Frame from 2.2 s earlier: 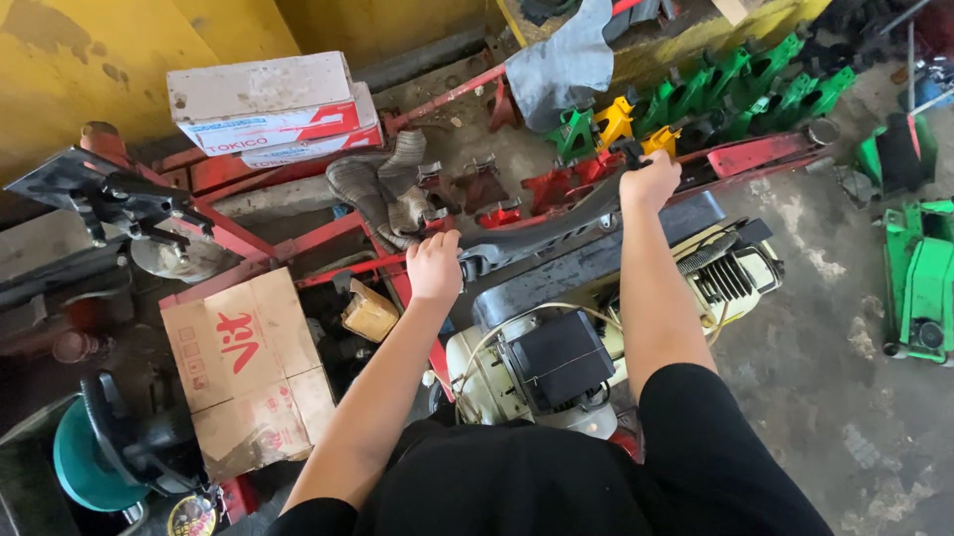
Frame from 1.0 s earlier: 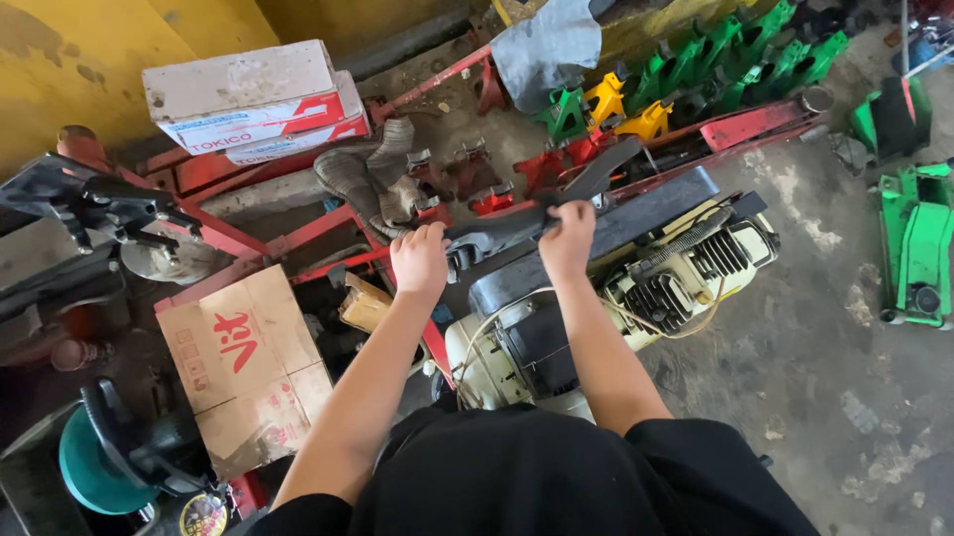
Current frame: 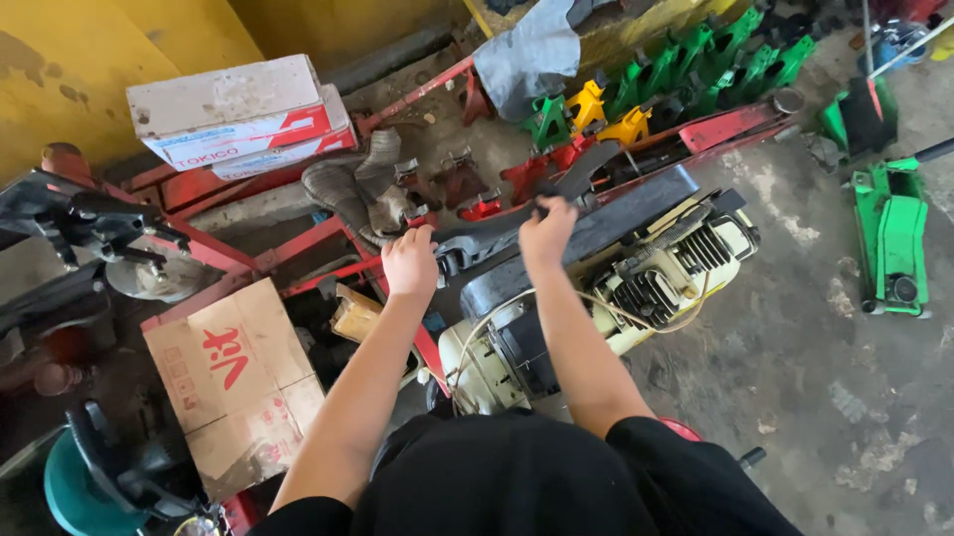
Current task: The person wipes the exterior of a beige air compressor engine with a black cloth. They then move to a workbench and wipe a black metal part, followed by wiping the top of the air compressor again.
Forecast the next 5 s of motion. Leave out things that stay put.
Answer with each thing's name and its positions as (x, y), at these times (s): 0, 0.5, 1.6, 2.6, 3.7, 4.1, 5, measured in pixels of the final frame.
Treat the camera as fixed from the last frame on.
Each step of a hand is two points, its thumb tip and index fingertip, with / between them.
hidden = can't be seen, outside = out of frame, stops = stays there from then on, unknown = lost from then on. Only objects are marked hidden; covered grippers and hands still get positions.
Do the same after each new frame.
black cloth: (543, 201) (467, 239) (510, 222) (578, 194) (595, 188) (503, 221) (519, 213)
right hand: (538, 212)/(544, 200) (473, 260)/(466, 241) (514, 237)/(515, 218) (574, 198)/(578, 187) (590, 197)/(597, 183) (513, 237)/(509, 210) (529, 225)/(521, 205)

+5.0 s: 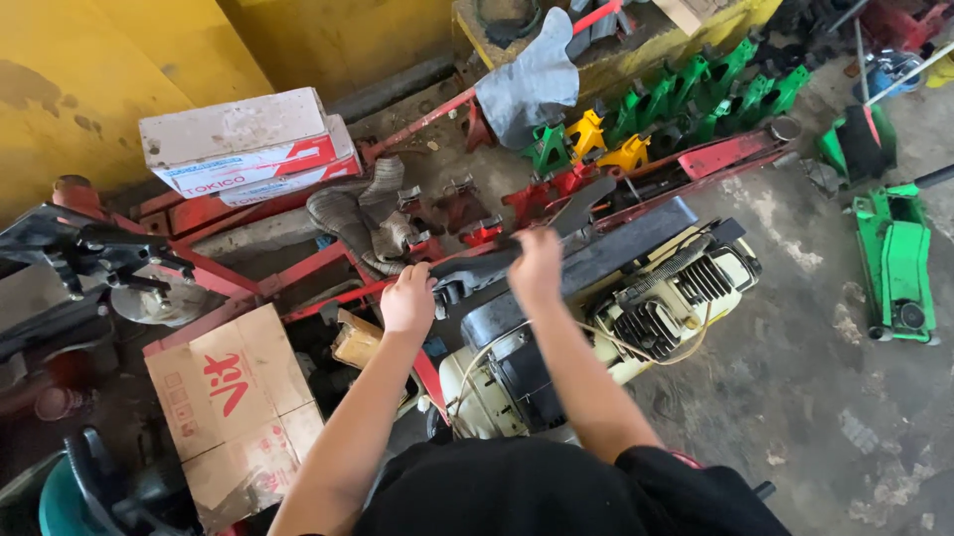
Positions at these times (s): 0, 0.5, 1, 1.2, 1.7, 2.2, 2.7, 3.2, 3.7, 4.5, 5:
black cloth: (514, 244) (557, 228) (585, 232) (530, 266) (583, 232) (530, 265) (504, 278) (524, 264) (538, 245) (525, 248) (468, 253)
dark gray ribbed plastic mechanic's creeper: (514, 253) (516, 256) (520, 254) (519, 257) (522, 257) (527, 249) (523, 256) (511, 255) (505, 255) (491, 251) (492, 243)
left hand: (433, 279)/(428, 268) (434, 279)/(427, 269) (433, 283)/(433, 266) (432, 282)/(433, 268) (432, 284)/(433, 271) (429, 280)/(431, 267) (425, 281)/(428, 269) (420, 278)/(424, 269) (416, 279)/(423, 258) (402, 246)/(401, 240) (397, 244)/(397, 239)
right hand: (525, 256)/(517, 236) (569, 239)/(562, 219) (575, 232)/(586, 230) (517, 265)/(526, 262) (570, 234)/(577, 232) (522, 261)/(526, 262) (500, 272)/(504, 271) (513, 259)/(519, 259) (530, 240)/(537, 240) (516, 244)/(527, 242) (471, 251)/(481, 249)

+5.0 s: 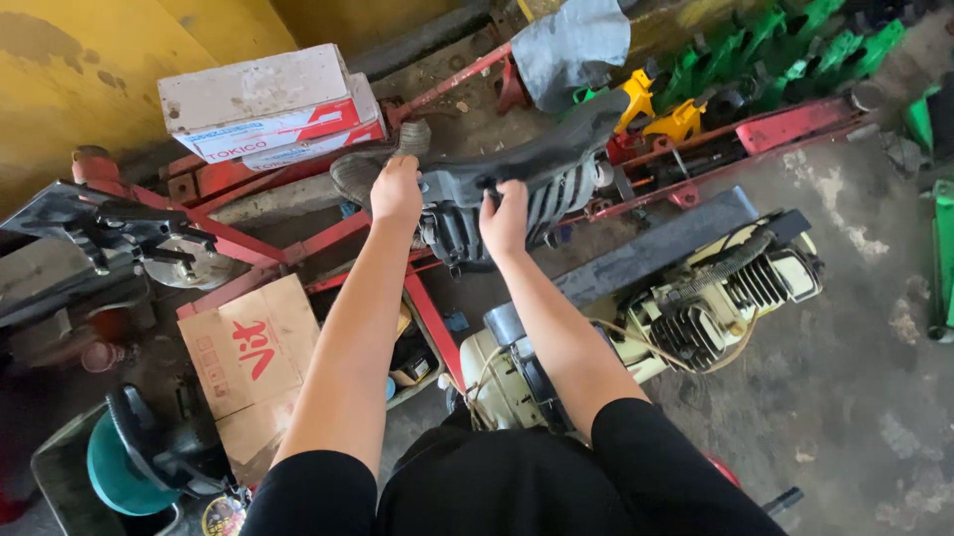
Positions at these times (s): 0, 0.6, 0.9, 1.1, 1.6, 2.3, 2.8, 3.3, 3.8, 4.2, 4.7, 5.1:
black cloth: (490, 191) (486, 199) (554, 177) (516, 188) (594, 152) (593, 140) (498, 194) (558, 172) (449, 288) (527, 308) (500, 286) (518, 251)
dark gray ribbed plastic mechanic's creeper: (517, 182) (513, 178) (504, 185) (505, 177) (503, 181) (504, 179) (519, 171) (508, 176) (519, 191) (525, 196) (538, 200) (507, 198)
left hand: (414, 173)/(416, 168) (415, 170)/(416, 164) (412, 171)/(413, 165) (414, 169)/(413, 165) (413, 169)/(414, 163) (414, 170)/(414, 161) (418, 168)/(419, 162) (421, 172)/(422, 165) (429, 179)/(425, 176) (435, 185)/(431, 181) (461, 226)/(461, 224) (433, 201)/(430, 202)
right hand: (493, 188)/(505, 187) (487, 200)/(497, 190) (545, 177)/(554, 175) (507, 189)/(515, 182) (585, 150)/(595, 148) (584, 134)/(594, 138) (491, 193)/(497, 188) (547, 167)/(557, 165) (444, 293)/(453, 281) (516, 307)/(526, 303) (511, 294)/(505, 277) (521, 265)/(510, 253)

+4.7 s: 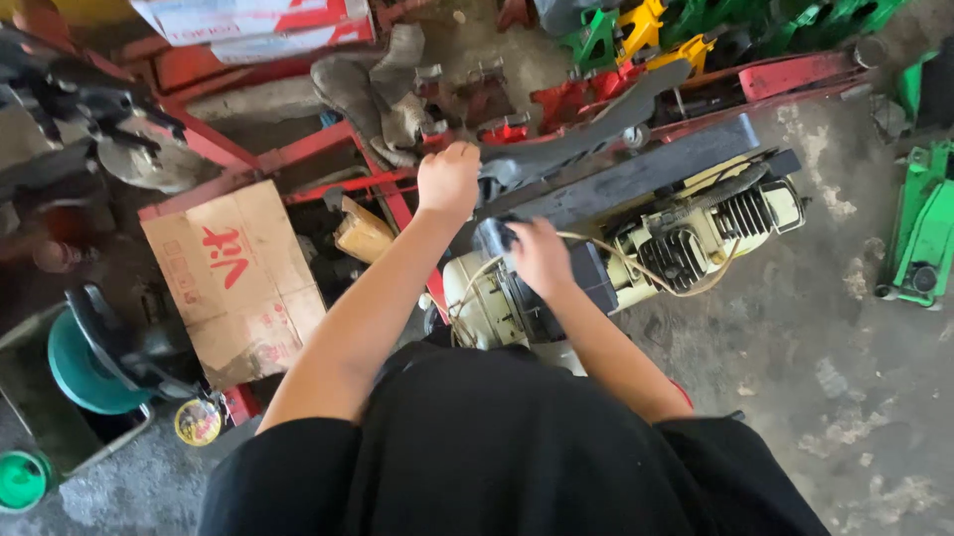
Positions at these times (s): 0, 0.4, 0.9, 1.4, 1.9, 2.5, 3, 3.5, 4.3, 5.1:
black cloth: (505, 235) (523, 199) (504, 201) (573, 167) (570, 177) (548, 283) (572, 273) (578, 290) (551, 301) (550, 299)
dark gray ribbed plastic mechanic's creeper: (569, 144) (535, 139) (529, 97) (529, 83) (538, 114) (552, 147) (543, 174) stops
left hand: (472, 166)/(472, 164) (442, 135)/(439, 136) (441, 79)/(438, 80) (437, 77)/(434, 77) (442, 114)/(437, 114) (468, 167)/(459, 163) (469, 205)/(464, 169) (487, 318)/(500, 294) (497, 328)/(516, 296) (499, 326)/(520, 291)
right hand: (516, 244)/(511, 226) (525, 214)/(514, 200) (507, 211)/(500, 200) (573, 174)/(571, 160) (574, 194)/(568, 176) (554, 296)/(551, 275) (574, 284)/(572, 262) (576, 304)/(573, 282) (555, 316)/(548, 295) (561, 317)/(549, 297)

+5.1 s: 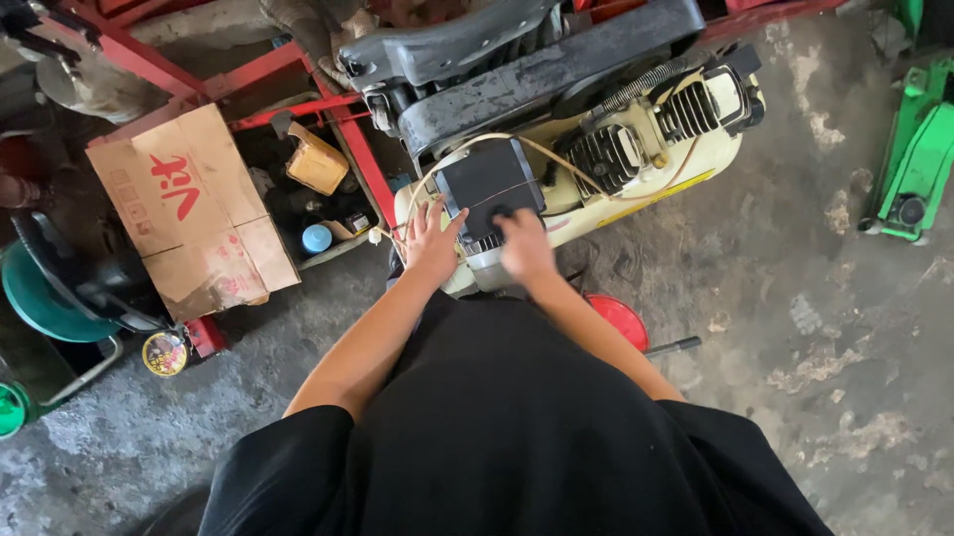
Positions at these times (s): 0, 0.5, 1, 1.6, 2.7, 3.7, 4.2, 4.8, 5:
black cloth: (499, 219) (477, 228) (504, 169) (457, 162) (443, 210) (463, 210) stops
left hand: (446, 250)/(467, 211) (445, 251)/(466, 210) (453, 263)/(464, 218) (450, 271)/(468, 228) (452, 283)/(467, 241) (446, 278)/(465, 246) (447, 279)/(465, 245) (442, 279)/(464, 243) (439, 278)/(462, 243)
right hand: (511, 239)/(498, 217) (494, 247)/(479, 227) (518, 182)/(506, 164) (466, 174)/(454, 167) (458, 217)/(442, 212) (479, 221)/(460, 211) stops

